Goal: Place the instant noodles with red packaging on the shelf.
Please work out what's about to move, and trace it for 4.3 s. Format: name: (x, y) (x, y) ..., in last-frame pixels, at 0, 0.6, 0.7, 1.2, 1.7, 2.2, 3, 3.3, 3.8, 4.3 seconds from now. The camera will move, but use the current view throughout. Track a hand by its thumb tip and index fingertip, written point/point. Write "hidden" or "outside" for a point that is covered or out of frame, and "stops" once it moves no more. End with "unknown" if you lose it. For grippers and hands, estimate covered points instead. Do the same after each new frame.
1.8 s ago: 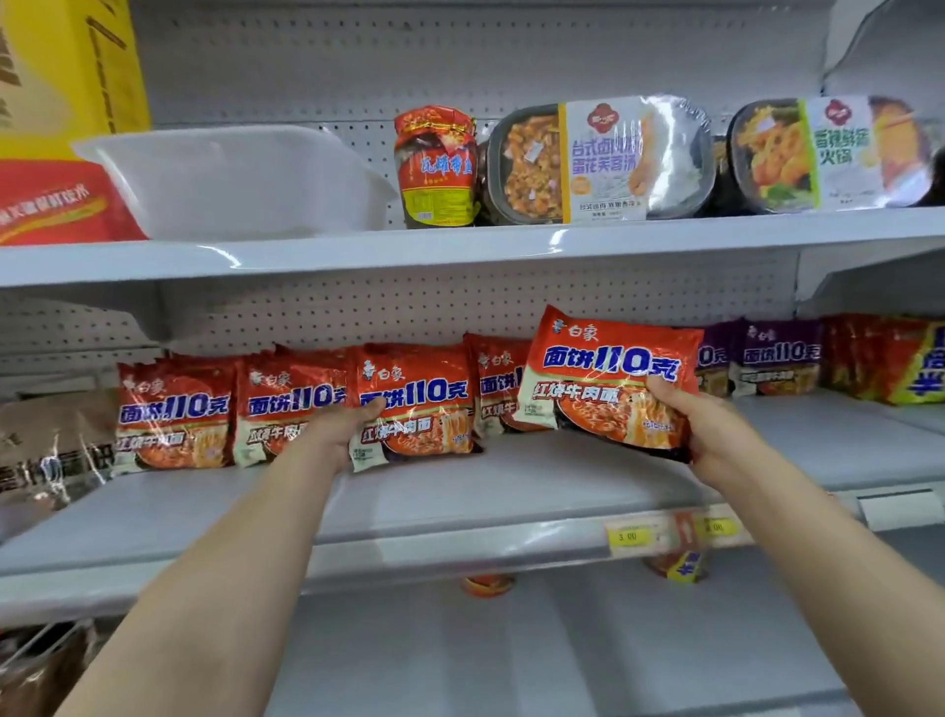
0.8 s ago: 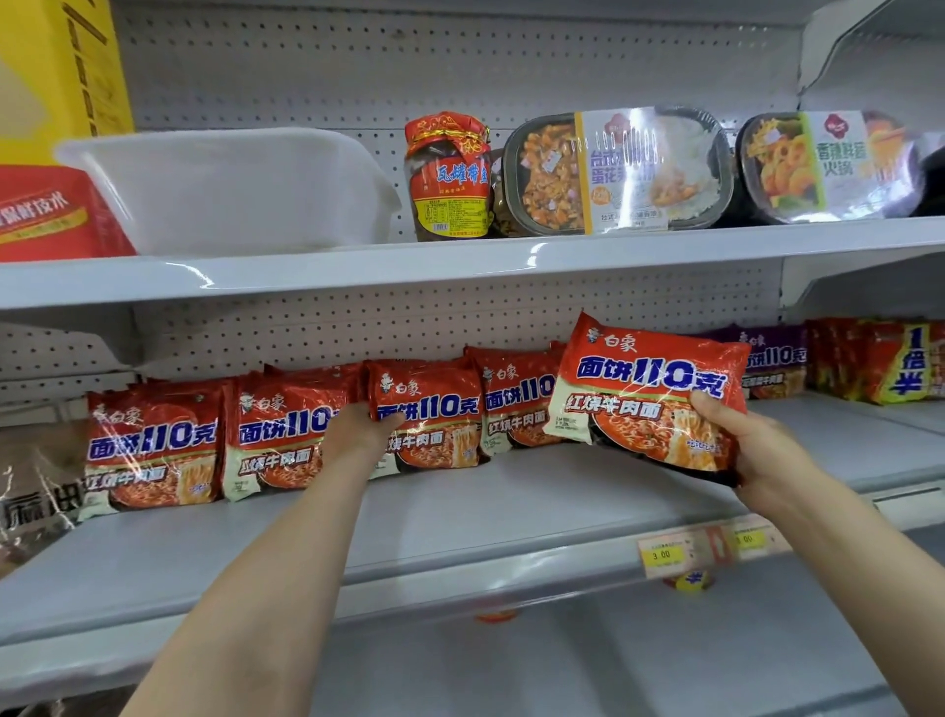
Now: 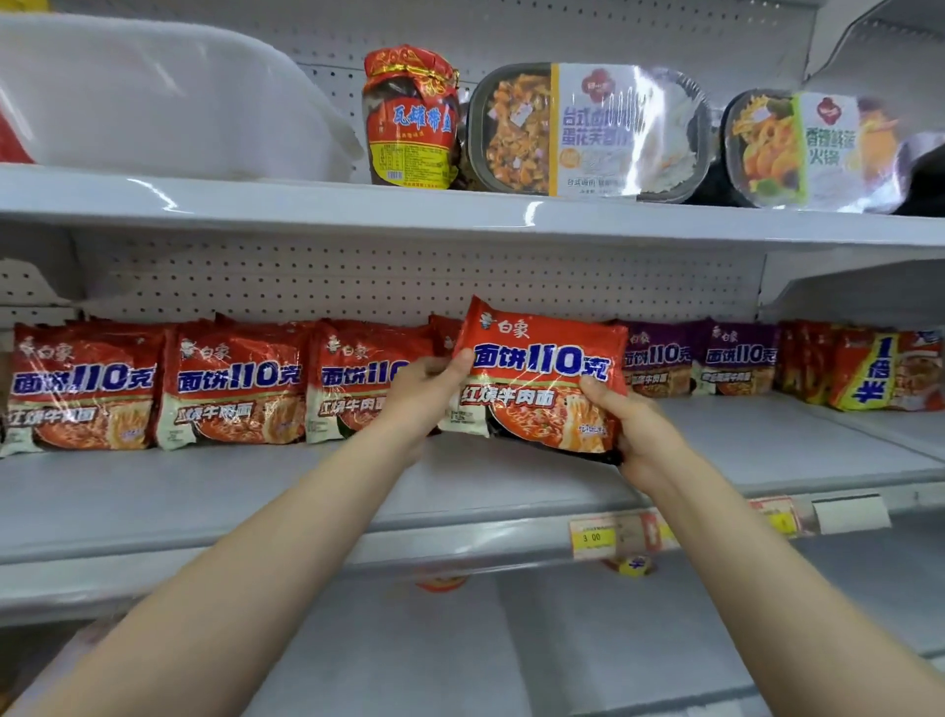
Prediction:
red instant noodle packet: (536, 380) (526, 378) (524, 377) (504, 376) (499, 375) (503, 368) (547, 383) (547, 383) hidden hidden
left hand: (469, 351)/(462, 368) (461, 376)/(460, 385) (461, 373)/(458, 386) (445, 379)/(444, 383) (454, 380)/(443, 381) (498, 377)/(450, 371) (598, 462)/(548, 459) (628, 571)/(585, 564) outside outside
right hand: (573, 386)/(573, 384) (577, 385)/(589, 383) (574, 384)/(584, 380) (556, 385)/(561, 385) (553, 395)/(553, 389) (543, 412)/(543, 409) (654, 454)/(639, 438) (700, 560)/(689, 551) outside outside

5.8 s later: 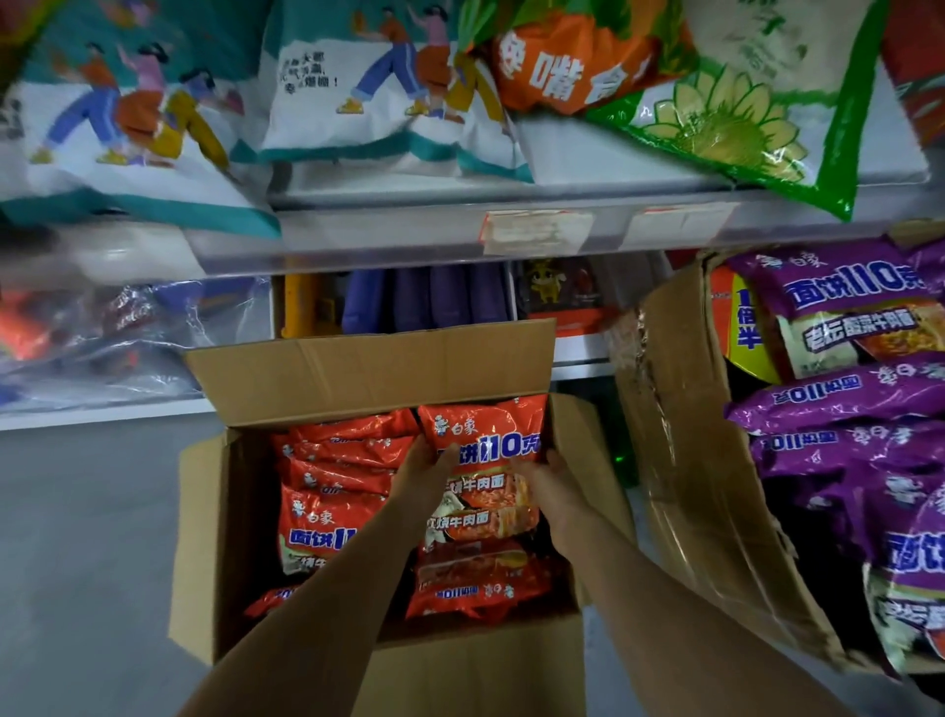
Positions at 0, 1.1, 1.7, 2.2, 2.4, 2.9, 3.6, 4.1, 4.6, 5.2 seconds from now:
red instant noodle packet: (484, 451) (479, 476) (479, 493) (467, 496) (469, 515) hidden hidden hidden hidden hidden
left hand: (462, 445)/(458, 438) (449, 498)/(459, 496) (448, 507)/(452, 518) (445, 506)/(440, 512) (433, 513)/(441, 529) unknown
right hand: (505, 457)/(515, 454) (488, 488)/(478, 506) (514, 467)/(520, 469) (510, 466)/(497, 484) (513, 465)/(508, 479) unknown

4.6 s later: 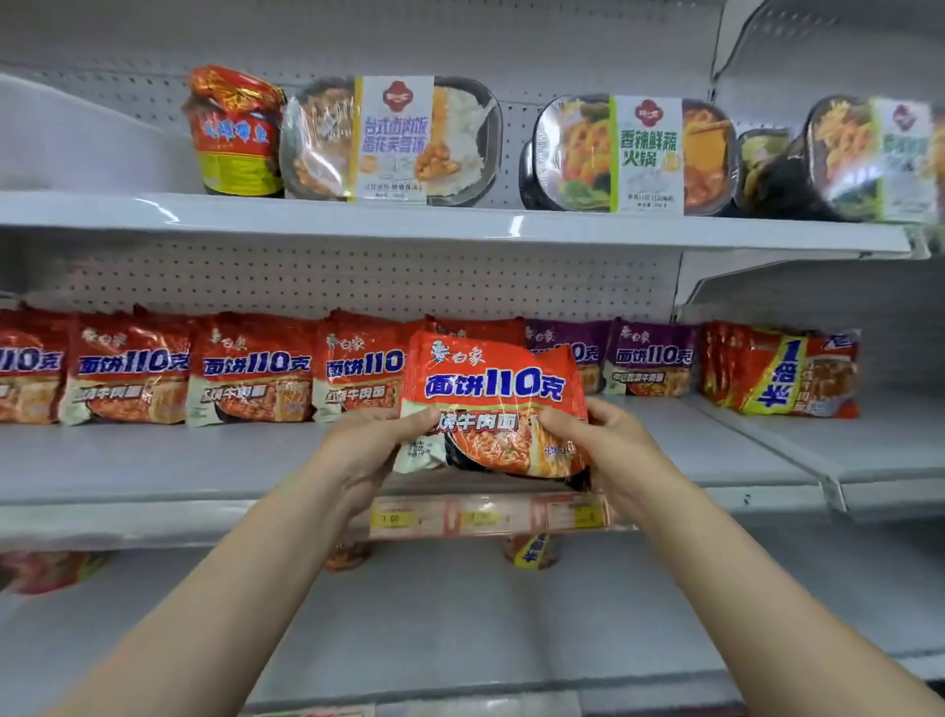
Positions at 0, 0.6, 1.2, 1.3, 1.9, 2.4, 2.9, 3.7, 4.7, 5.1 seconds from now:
red instant noodle packet: (493, 407) (498, 379) (507, 367) (505, 364) (495, 364) (497, 358) (481, 372) hidden hidden hidden
left hand: (445, 418)/(438, 420) (457, 396)/(448, 390) (476, 380)/(465, 384) (472, 373)/(462, 375) (479, 388)/(458, 386) (482, 361)/(457, 364) (460, 409)/(447, 411) outside outside outside
right hand: (535, 417)/(544, 403) (529, 404)/(547, 377) (527, 390)/(542, 369) (522, 387)/(536, 366) (514, 381)/(527, 366) (535, 348)/(559, 347) (532, 410)/(546, 415) outside outside outside

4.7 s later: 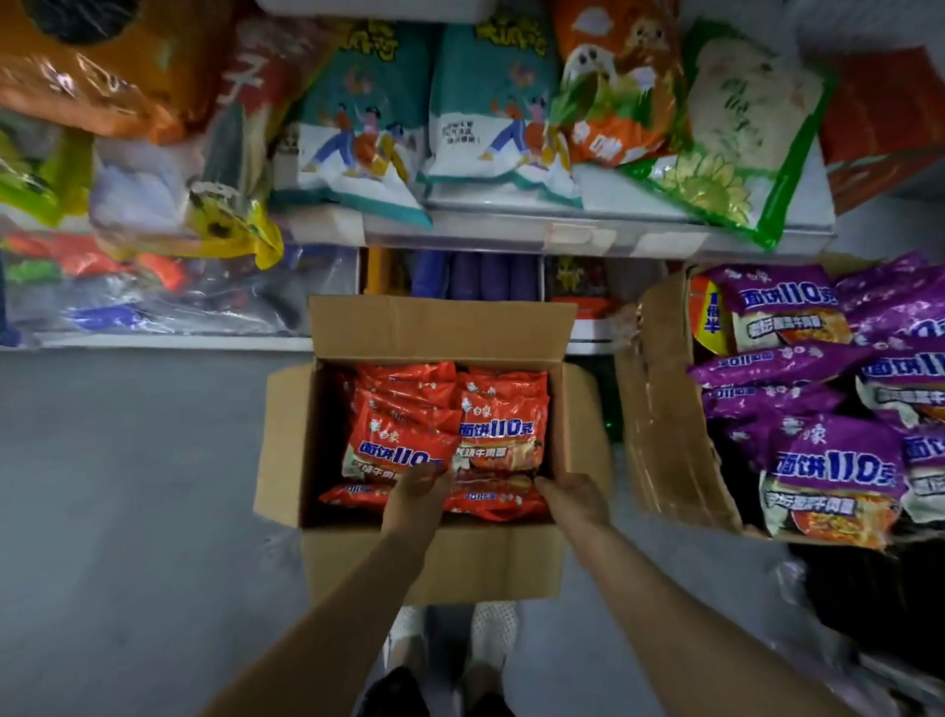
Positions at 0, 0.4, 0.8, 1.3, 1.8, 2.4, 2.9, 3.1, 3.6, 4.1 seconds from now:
red instant noodle packet: (495, 495) (489, 494) (491, 483) (491, 472) (478, 451) (479, 445) (507, 425) (509, 428) (516, 429) (520, 430)
red instant noodle packet: (399, 446) (399, 446) (399, 446) (399, 446) (399, 446) (399, 446) (402, 451) (410, 462) (402, 440) (308, 438)
left hand: (454, 474)/(446, 473) (465, 482)/(448, 485) (468, 470)/(465, 472) (458, 467)/(455, 456) (438, 411)/(444, 421) (370, 426)/(366, 437) (391, 455)/(362, 435) (394, 469)/(365, 449) (391, 453)/(373, 443) (295, 449)/(285, 448)
right hand: (532, 476)/(546, 486) (517, 481)/(523, 485) (514, 478)/(512, 473) (519, 466)/(521, 463) (514, 426)/(524, 420) (490, 453)/(494, 446) (514, 440)/(524, 432) (515, 442)/(525, 436) (522, 441)/(532, 435) (534, 448)/(548, 429)

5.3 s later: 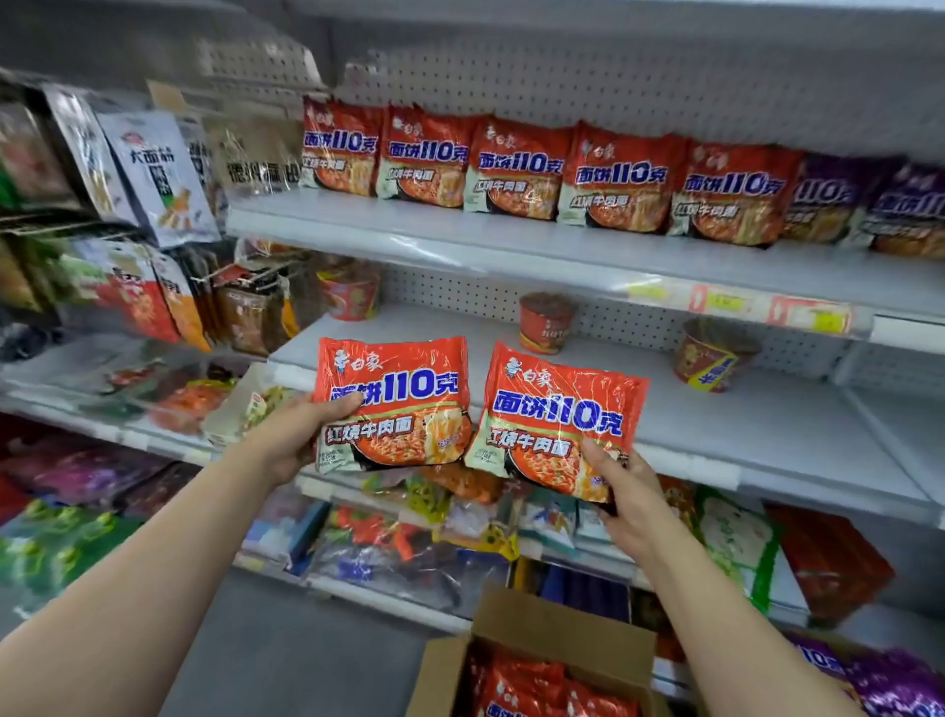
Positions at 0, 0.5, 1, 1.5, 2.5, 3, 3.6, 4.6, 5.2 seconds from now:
red instant noodle packet: (558, 423) (582, 296) (549, 190) (481, 134) (449, 129) (439, 127) (418, 134) (417, 148) (425, 157)
red instant noodle packet: (393, 402) (396, 303) (354, 205) (297, 136) (341, 145) (334, 135) stops
left hand: (369, 401)/(365, 403) (374, 297)/(359, 304) (324, 196)/(321, 204) (272, 131)/(269, 136) (316, 138)/(315, 140) (327, 100)/(302, 97) (360, 118)/(368, 132) (362, 148)/(367, 151) (376, 151)/(374, 152)
right hand: (580, 444)/(580, 434) (608, 313)/(607, 303) (563, 204)/(570, 197) (479, 141)/(501, 140) (438, 130)/(473, 133) (434, 133)/(463, 131) (450, 131)/(464, 144) (456, 153)/(459, 158) (468, 173)/(466, 173)

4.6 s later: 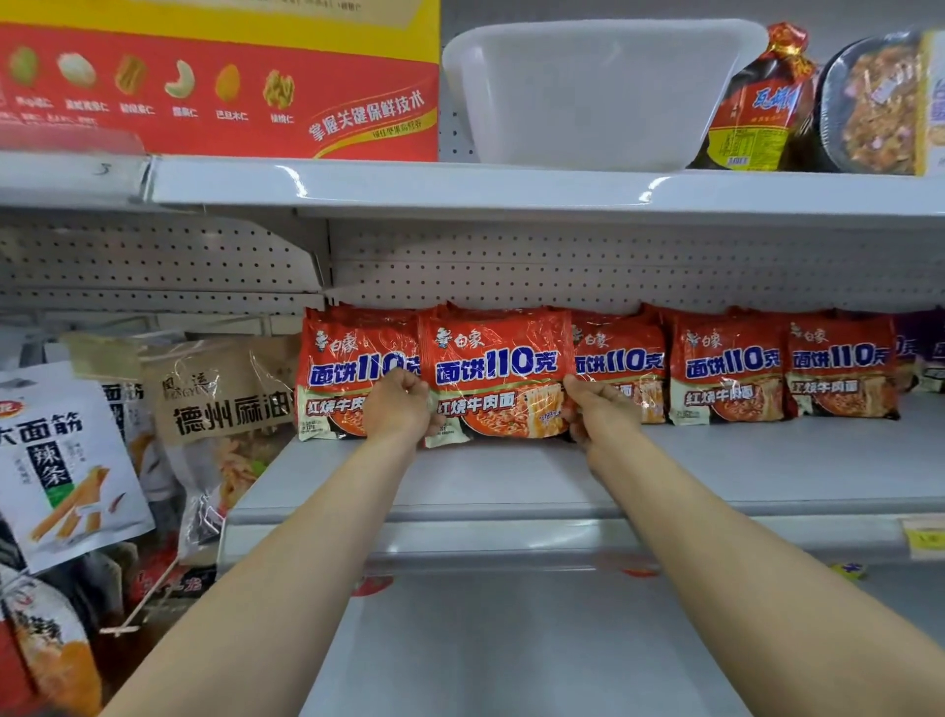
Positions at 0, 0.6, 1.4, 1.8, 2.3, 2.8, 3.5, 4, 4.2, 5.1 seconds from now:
left hand: (417, 383)/(425, 386) (432, 382)/(430, 384) (481, 403)/(459, 392) (487, 404)/(463, 389) (577, 403)/(535, 404) (836, 577)/(785, 574) outside outside outside outside
right hand: (562, 379)/(570, 386) (565, 395)/(568, 397) (511, 421)/(503, 405) (522, 420)/(518, 403) (634, 407)/(624, 387) outside/(887, 541) outside outside outside outside

